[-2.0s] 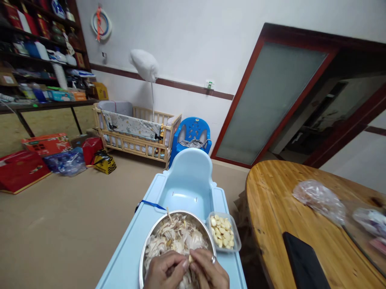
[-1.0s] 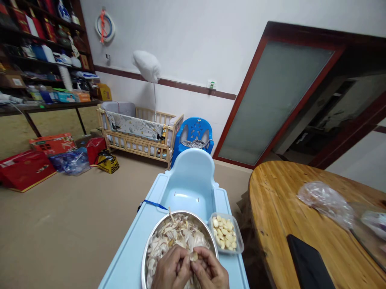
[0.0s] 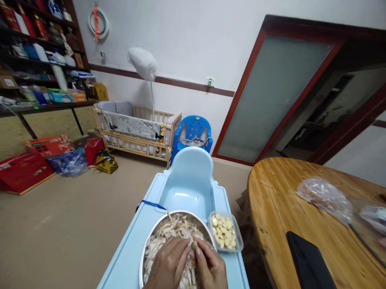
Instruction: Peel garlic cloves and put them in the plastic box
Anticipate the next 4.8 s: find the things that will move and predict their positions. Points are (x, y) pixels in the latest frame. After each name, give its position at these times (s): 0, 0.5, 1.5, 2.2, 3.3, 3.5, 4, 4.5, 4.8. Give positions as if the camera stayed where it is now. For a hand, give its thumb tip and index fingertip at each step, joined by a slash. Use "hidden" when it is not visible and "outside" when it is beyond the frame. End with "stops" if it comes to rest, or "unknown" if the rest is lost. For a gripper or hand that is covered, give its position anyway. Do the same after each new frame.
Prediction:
garlic clove: (194, 245) (189, 245) (191, 247) (195, 238) (188, 250) (189, 249) (187, 249) (188, 247) (191, 247)
left hand: (187, 247)/(195, 245) (184, 246)/(189, 254) (184, 243)/(185, 255) (182, 244)/(185, 254) (181, 246)/(187, 256) (182, 246)/(187, 254) (181, 243)/(184, 255) (180, 240)/(184, 246) (177, 235)/(181, 242)
right hand: (197, 248)/(192, 237) (194, 254)/(187, 240) (192, 247)/(191, 246) (197, 239)/(198, 236) (190, 246)/(189, 244) (191, 244)/(190, 243) (190, 245)/(187, 242) (188, 250)/(189, 236) (192, 248)/(193, 232)

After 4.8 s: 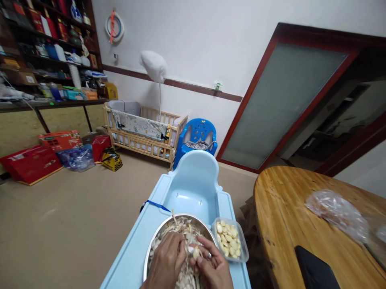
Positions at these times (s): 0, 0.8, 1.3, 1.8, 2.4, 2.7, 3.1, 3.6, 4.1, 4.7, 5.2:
garlic clove: (196, 253) (195, 251) (193, 251) (201, 242) hidden hidden hidden hidden hidden hidden hidden
left hand: (184, 239)/(187, 247) (185, 245)/(195, 247) (185, 243)/(189, 253) (183, 245)/(189, 258) (176, 238)/(178, 247) (172, 239)/(173, 246) (164, 238)/(170, 236) (166, 248)/(174, 245) (170, 256)/(180, 241) (171, 255)/(180, 246) (174, 251)/(182, 243)
right hand: (198, 254)/(198, 238) (198, 252)/(198, 242) (194, 255)/(195, 238) (204, 247)/(204, 238) (236, 244)/(233, 237) (233, 244)/(229, 237) (198, 270)/(191, 259) (199, 257)/(192, 249) (195, 259)/(187, 258) outside/(187, 278) (211, 257)/(204, 259)

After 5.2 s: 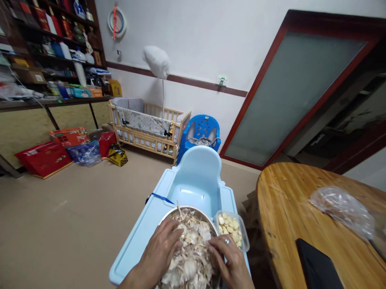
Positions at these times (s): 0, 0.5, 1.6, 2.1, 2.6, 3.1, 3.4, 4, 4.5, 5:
left hand: (178, 239)/(186, 232) (183, 248)/(192, 249) (182, 271)/(192, 267) (187, 271)/(194, 265) (181, 257)/(184, 252) (180, 267)/(190, 256) (177, 266)/(192, 254) (181, 254)/(190, 252) (183, 253)/(191, 253) (180, 260)/(190, 259)

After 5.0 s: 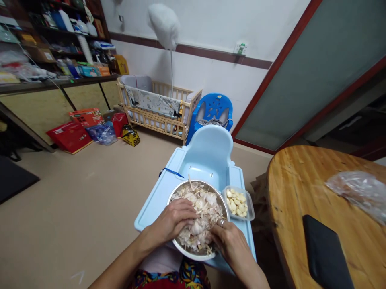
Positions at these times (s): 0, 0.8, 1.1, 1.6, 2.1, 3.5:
left hand: (193, 221)/(201, 221) (189, 225)/(191, 229) (194, 242)/(199, 224) (195, 233)/(200, 223) (197, 231)/(201, 223) (199, 219)/(206, 207)
right hand: (214, 231)/(209, 237) (200, 237)/(198, 242) (199, 235)/(198, 239) (203, 239)/(199, 246) (197, 238)/(194, 245) (211, 205)/(208, 209)

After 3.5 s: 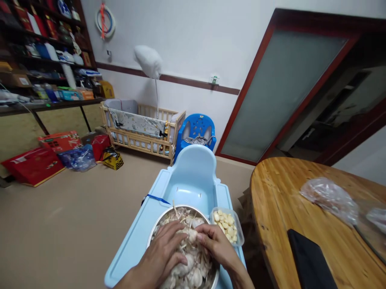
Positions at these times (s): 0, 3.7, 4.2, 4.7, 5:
garlic clove: hidden (184, 208) (188, 216) (187, 221) (189, 220)
left hand: (184, 255)/(190, 237) (183, 204)/(186, 213) (188, 215)/(192, 215) (189, 220)/(191, 229) (187, 214)/(188, 223)

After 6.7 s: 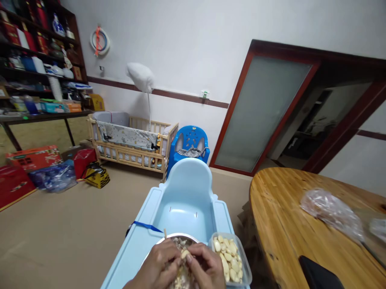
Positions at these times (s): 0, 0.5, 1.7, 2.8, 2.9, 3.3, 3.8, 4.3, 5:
garlic clove: (185, 254) (183, 253) (192, 247) hidden hidden hidden hidden hidden hidden
left hand: (183, 256)/(182, 270) (181, 258)/(182, 273) (178, 264)/(184, 273) (170, 262)/(184, 265) (170, 263)/(183, 268) (176, 258)/(182, 270) (177, 257)/(185, 264) (171, 267)/(186, 259) (178, 274)/(190, 256)
right hand: (187, 255)/(184, 257) (185, 255)/(180, 245) (192, 250)/(188, 238) (234, 243)/(230, 235) (236, 245)/(231, 238) (229, 246)/(223, 238) (184, 260)/(179, 257) (188, 262)/(183, 268) (188, 262)/(183, 254)

